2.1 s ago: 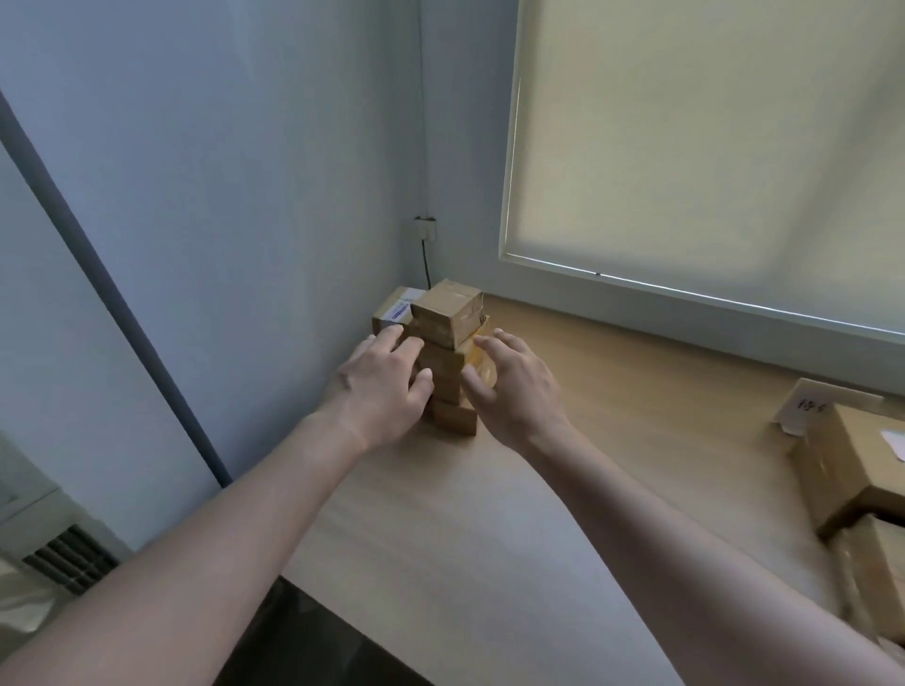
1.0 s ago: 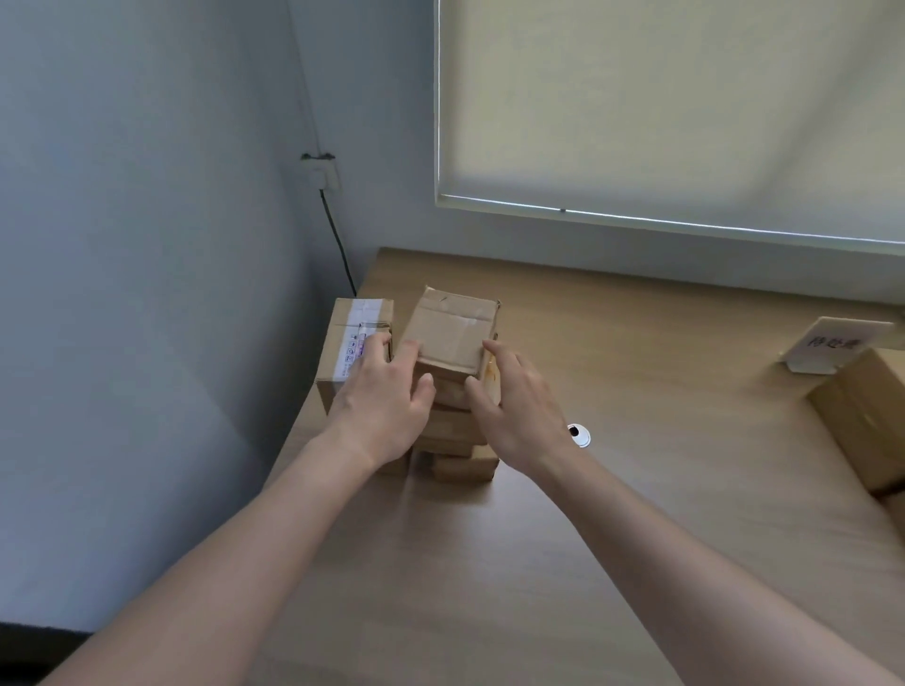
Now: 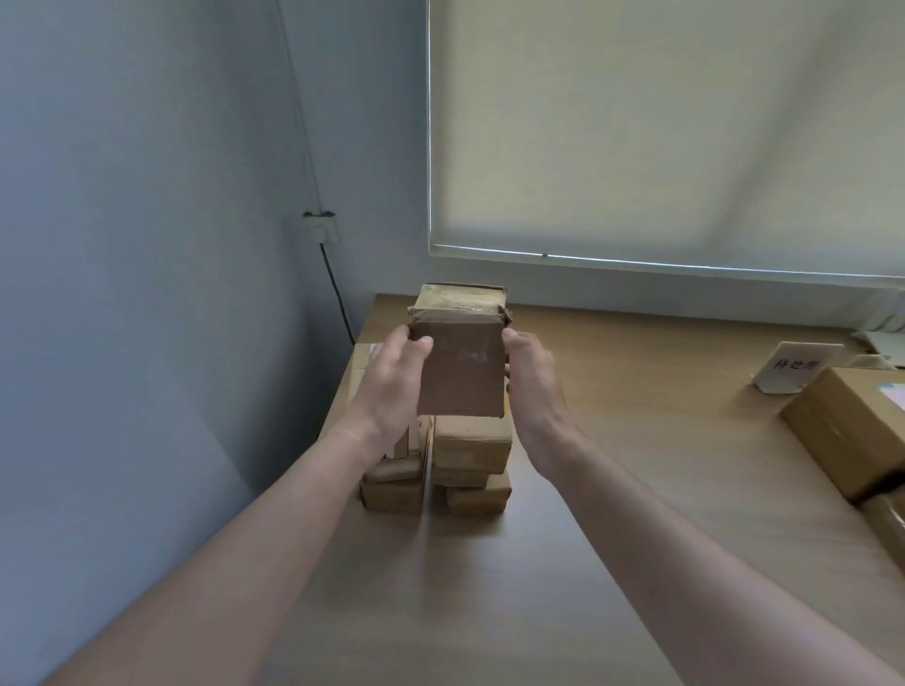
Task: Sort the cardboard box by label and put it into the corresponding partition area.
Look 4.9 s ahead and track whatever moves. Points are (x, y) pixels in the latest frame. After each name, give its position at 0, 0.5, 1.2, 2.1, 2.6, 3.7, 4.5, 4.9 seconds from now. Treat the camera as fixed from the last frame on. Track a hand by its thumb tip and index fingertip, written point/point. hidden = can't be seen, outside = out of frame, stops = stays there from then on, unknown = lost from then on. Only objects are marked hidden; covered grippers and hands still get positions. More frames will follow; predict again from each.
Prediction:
small cardboard box with blue note marked 1100: (460, 351) (469, 355) (554, 368) outside outside outside outside outside
left hand: (425, 329)/(447, 334) (408, 319)/(436, 335) (533, 385)/(511, 350) outside unknown
right hand: (508, 324)/(482, 333) (528, 338)/(531, 378) (589, 380)/(611, 325) outside unknown

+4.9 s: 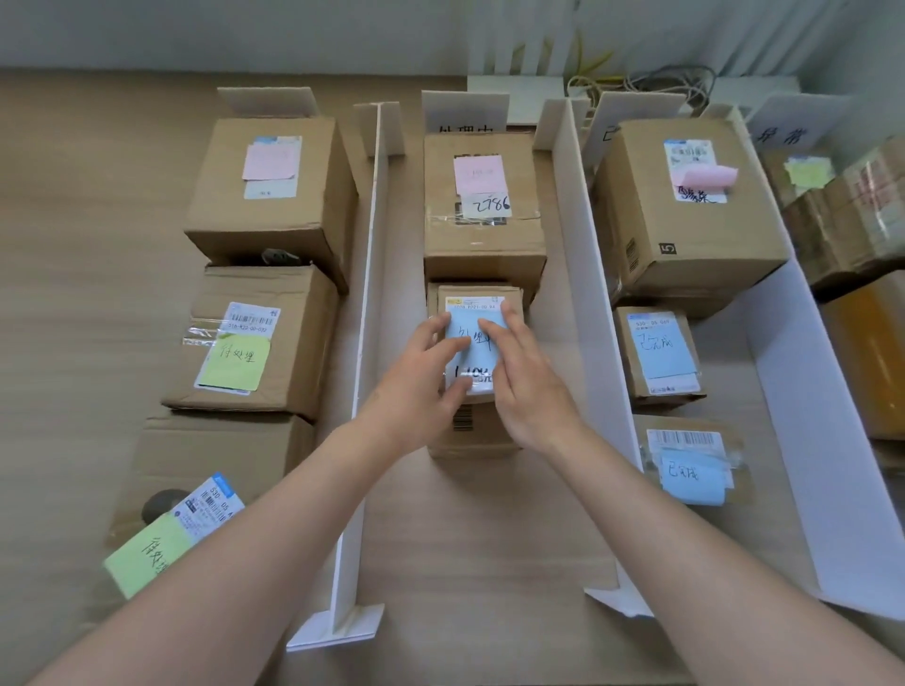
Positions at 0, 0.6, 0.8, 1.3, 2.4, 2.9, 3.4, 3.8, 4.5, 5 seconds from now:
small cardboard box with blue note marked 1100: (477, 344) (454, 370) stops
left hand: (468, 378)/(467, 338) (289, 321)/(295, 276) outside/(3, 258) unknown
right hand: (497, 360)/(484, 319) (316, 296)/(338, 238) (31, 290)/(91, 197) unknown

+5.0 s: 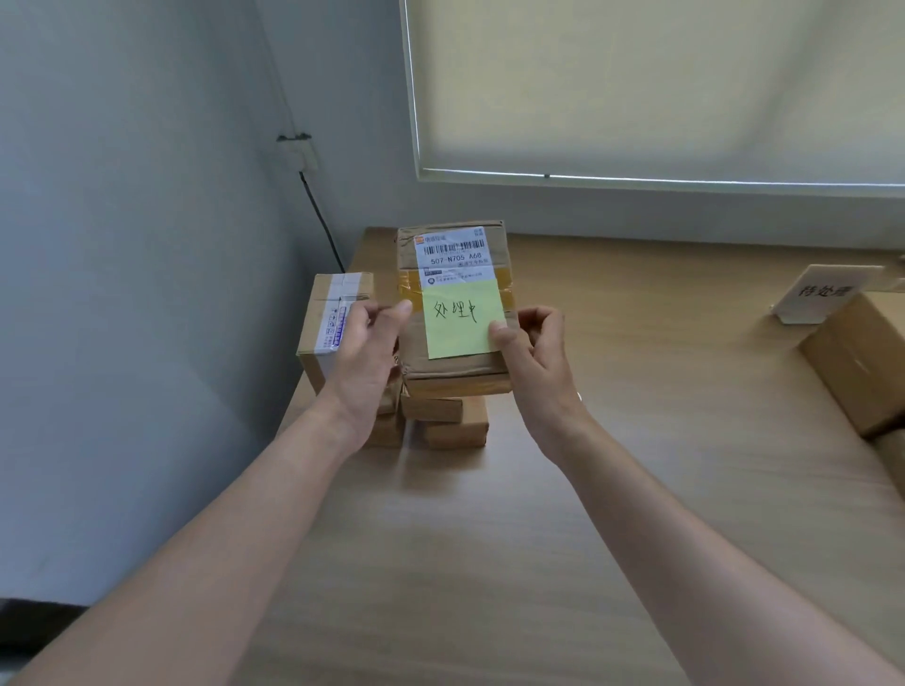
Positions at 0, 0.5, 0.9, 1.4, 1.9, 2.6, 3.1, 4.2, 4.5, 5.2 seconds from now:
cardboard box with orange tape and green note: (457, 307) (480, 333) (569, 403) outside hidden hidden outside outside outside outside
left hand: (411, 300)/(408, 310) (449, 349)/(425, 311) (538, 429)/(514, 353) outside unknown
right hand: (498, 327)/(510, 322) (530, 352)/(545, 314) (642, 453)/(670, 375) outside unknown

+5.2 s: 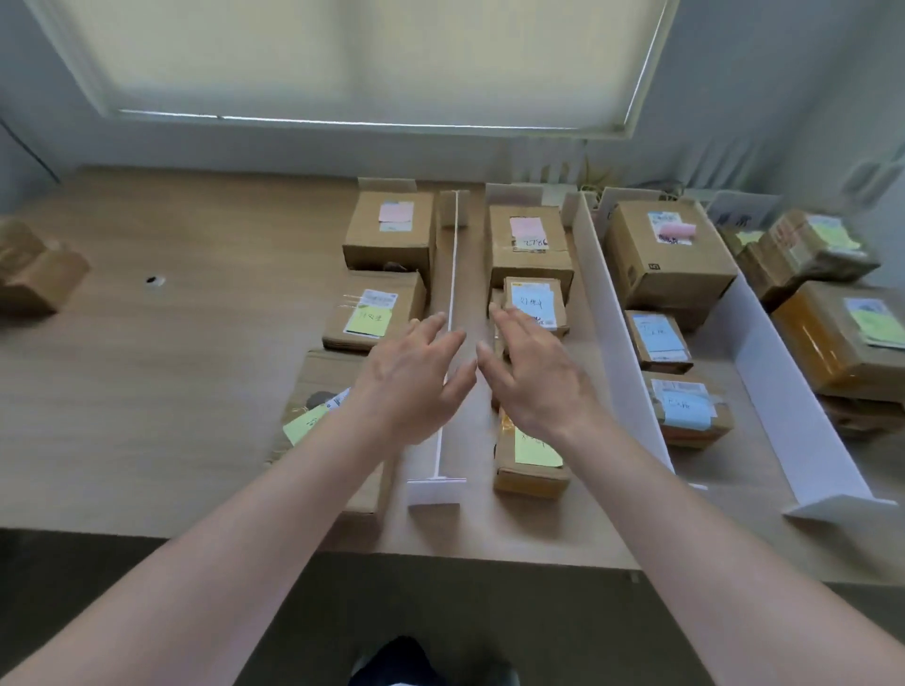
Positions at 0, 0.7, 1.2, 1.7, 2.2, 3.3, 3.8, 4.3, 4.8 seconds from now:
small cardboard box with a hole and blue note: (14, 248) (14, 248) (14, 248) (14, 248) (14, 248) (14, 248) (1, 241) outside outside
left hand: (471, 358)/(460, 329) outside outside outside outside outside outside outside outside
right hand: (483, 341)/(496, 301) outside outside outside outside outside outside outside outside

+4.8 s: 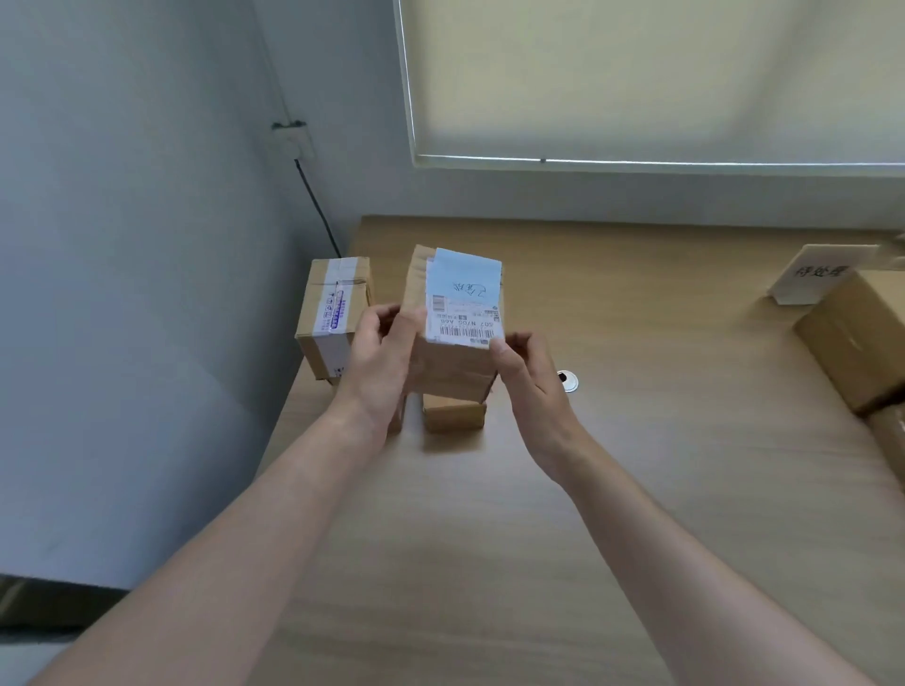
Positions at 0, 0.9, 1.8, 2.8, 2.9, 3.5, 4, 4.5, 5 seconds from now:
small cardboard box with a hole and blue note: (454, 322) (498, 322) outside hidden outside outside outside outside outside
left hand: (420, 305)/(418, 310) (499, 403)/(438, 347) outside unknown
right hand: (491, 341)/(493, 348) (543, 386)/(583, 328) outside unknown

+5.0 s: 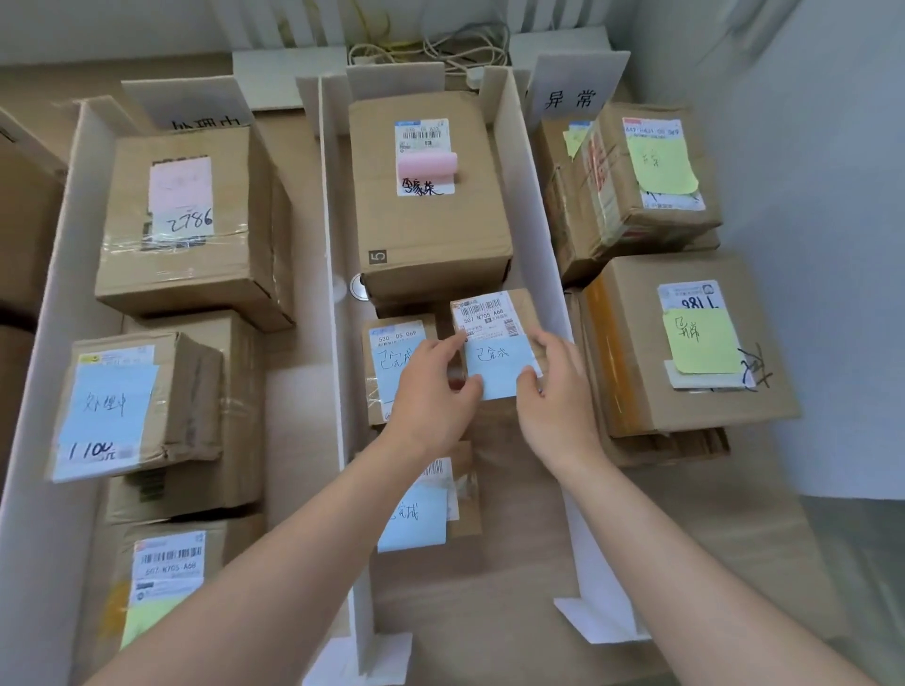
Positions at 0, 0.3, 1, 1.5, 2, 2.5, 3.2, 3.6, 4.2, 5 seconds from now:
small cardboard box with a hole and blue note: (498, 344) (489, 357) (494, 370) (536, 616) hidden hidden hidden hidden hidden hidden
left hand: (476, 370)/(460, 327) (474, 381)/(460, 345) (472, 408)/(467, 371) (293, 580)/(265, 503) unknown
right hand: (526, 362)/(533, 328) (515, 374)/(519, 339) (516, 385)/(506, 348) (364, 533)/(361, 431) unknown

